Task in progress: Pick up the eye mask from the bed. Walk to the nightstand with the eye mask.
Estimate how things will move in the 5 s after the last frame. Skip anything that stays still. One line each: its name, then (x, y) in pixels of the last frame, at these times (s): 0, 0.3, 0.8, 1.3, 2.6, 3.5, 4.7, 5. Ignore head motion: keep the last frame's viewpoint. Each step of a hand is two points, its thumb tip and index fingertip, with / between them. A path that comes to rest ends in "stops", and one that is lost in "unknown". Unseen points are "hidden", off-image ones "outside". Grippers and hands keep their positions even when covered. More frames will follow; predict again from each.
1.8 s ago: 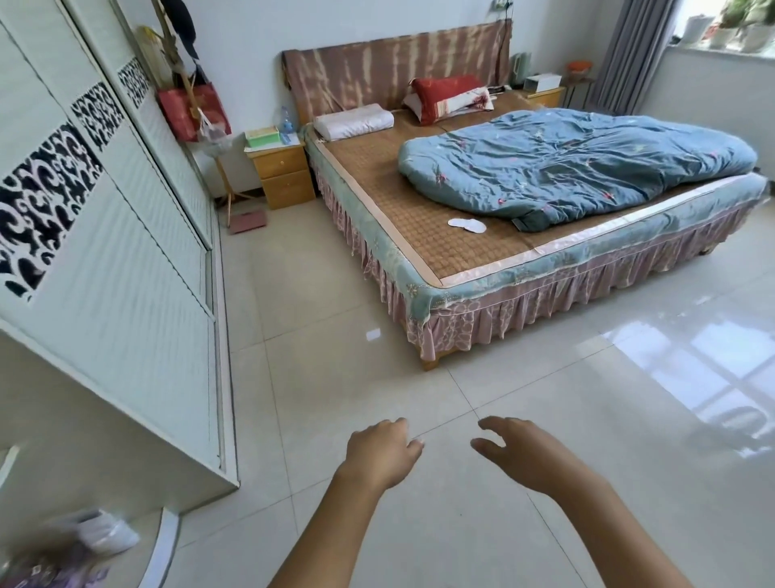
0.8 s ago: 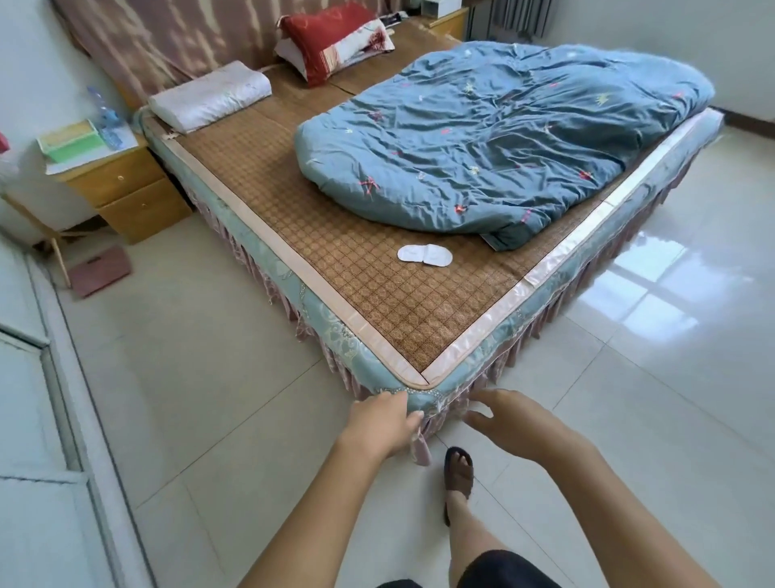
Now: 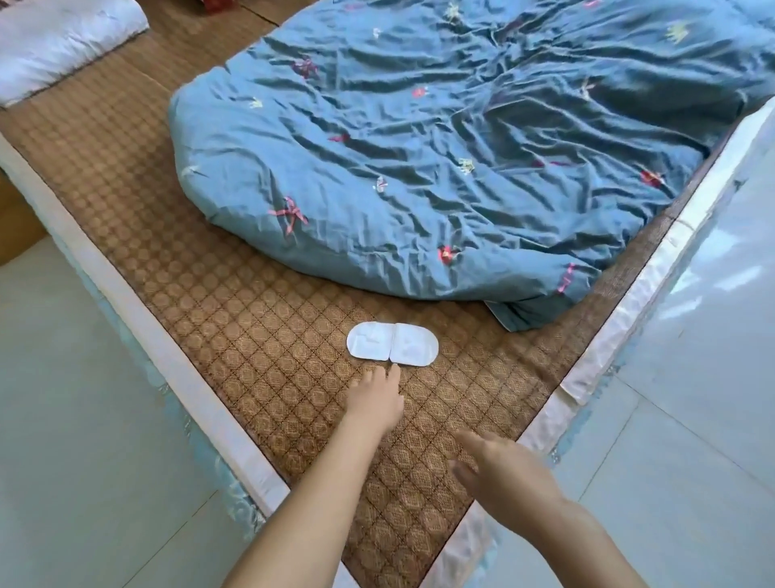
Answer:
floral eye mask with white back: (392, 343) (393, 333) (386, 351) (354, 415) outside outside outside outside
left hand: (403, 391)/(393, 359) (414, 366)/(410, 325) (390, 356)/(399, 342) (342, 409)/(350, 421) outside outside outside outside
right hand: (444, 450)/(450, 429) (433, 396)/(437, 380) (425, 392)/(431, 381) (401, 424)/(406, 410) outside outside outside outside

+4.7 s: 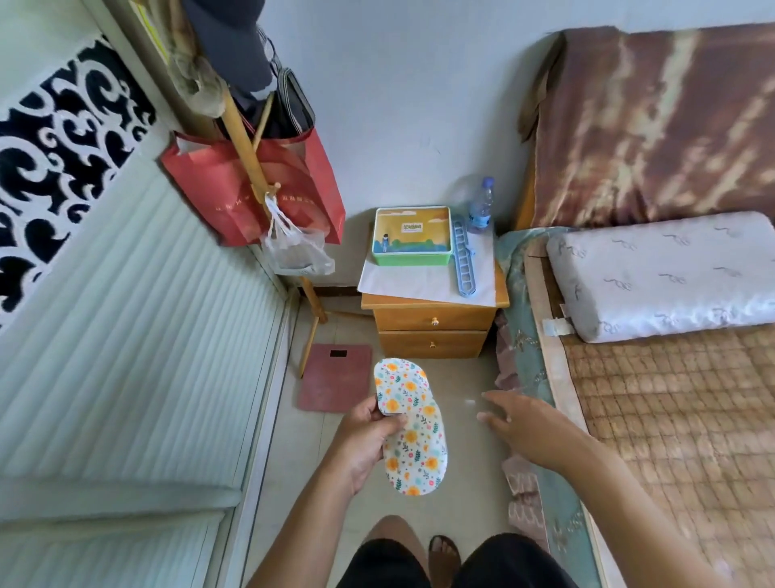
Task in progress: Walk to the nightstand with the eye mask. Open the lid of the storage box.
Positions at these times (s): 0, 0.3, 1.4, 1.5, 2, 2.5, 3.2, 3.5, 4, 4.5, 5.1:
floral eye mask with white back: (411, 424) (402, 311) (431, 206) (432, 207) (425, 238) (405, 266) stops
left hand: (406, 413)/(408, 393) (398, 315)/(399, 299) (432, 218)/(429, 209) (431, 220)/(424, 211) (418, 238)/(418, 236) (399, 268)/(392, 268) (377, 231)/(368, 232) (379, 231)/(373, 231) (377, 231)/(373, 230) (379, 229)/(373, 229) (382, 227)/(382, 229)
right hand: (479, 403)/(479, 384) (458, 307)/(462, 306) (439, 214)/(435, 204) (439, 218)/(435, 210) (431, 241)/(430, 238) (416, 267)/(420, 266) (446, 235)/(456, 238) (451, 226)/(451, 231) (441, 229)/(448, 232) (441, 227)/(446, 230) (426, 199)/(436, 193)

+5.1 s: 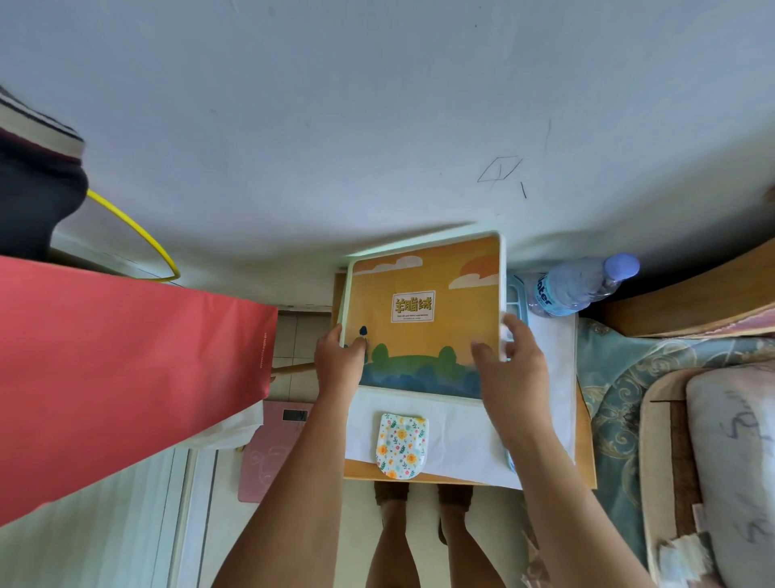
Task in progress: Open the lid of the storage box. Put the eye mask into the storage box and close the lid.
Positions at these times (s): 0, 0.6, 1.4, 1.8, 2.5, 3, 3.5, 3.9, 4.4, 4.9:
floral eye mask with white back: (402, 445) (402, 445) (398, 444) (395, 436) (404, 442) (422, 457) (412, 352) (407, 340) (418, 346) (418, 346)
yellow illustrated storage box lid: (419, 316) (411, 327) (567, 444) (594, 430) (552, 414) (559, 423) (559, 423) (559, 423) (545, 413) (546, 429)
left hand: (362, 341)/(360, 330) (350, 347)/(345, 342) (381, 450)/(375, 442) (404, 445)/(372, 427) (414, 450)/(377, 428) (420, 449)/(409, 441) (403, 352)/(394, 338) (421, 368)/(411, 344) (508, 424)/(497, 415) (519, 434)/(521, 434)
right hand: (475, 341)/(499, 310) (476, 368)/(489, 316) (631, 552)/(654, 506) (600, 524)/(638, 505) (541, 490)/(537, 490) (544, 528)/(537, 529) (521, 460)/(522, 440) (519, 433)/(523, 408) (556, 487)/(569, 450) (597, 523)/(616, 518)

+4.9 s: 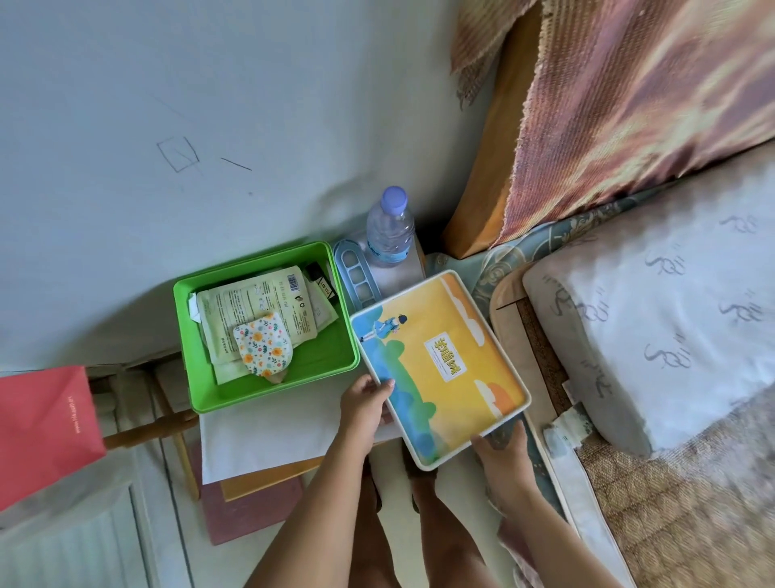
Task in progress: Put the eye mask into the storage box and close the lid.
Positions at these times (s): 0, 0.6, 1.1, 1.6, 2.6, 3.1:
yellow illustrated storage box lid: (438, 366) (465, 377) (386, 362) (299, 342) (293, 325) (302, 331)
left hand: (393, 385)/(391, 385) (413, 399)/(410, 400) (283, 369)/(252, 348) (187, 392)/(195, 389) (181, 362)/(176, 352) (161, 349)/(200, 367)
right hand: (474, 436)/(496, 423) (503, 457)/(504, 440) (458, 398)/(448, 382) (347, 333)/(361, 294) (344, 311)/(344, 277) (375, 297)/(378, 322)

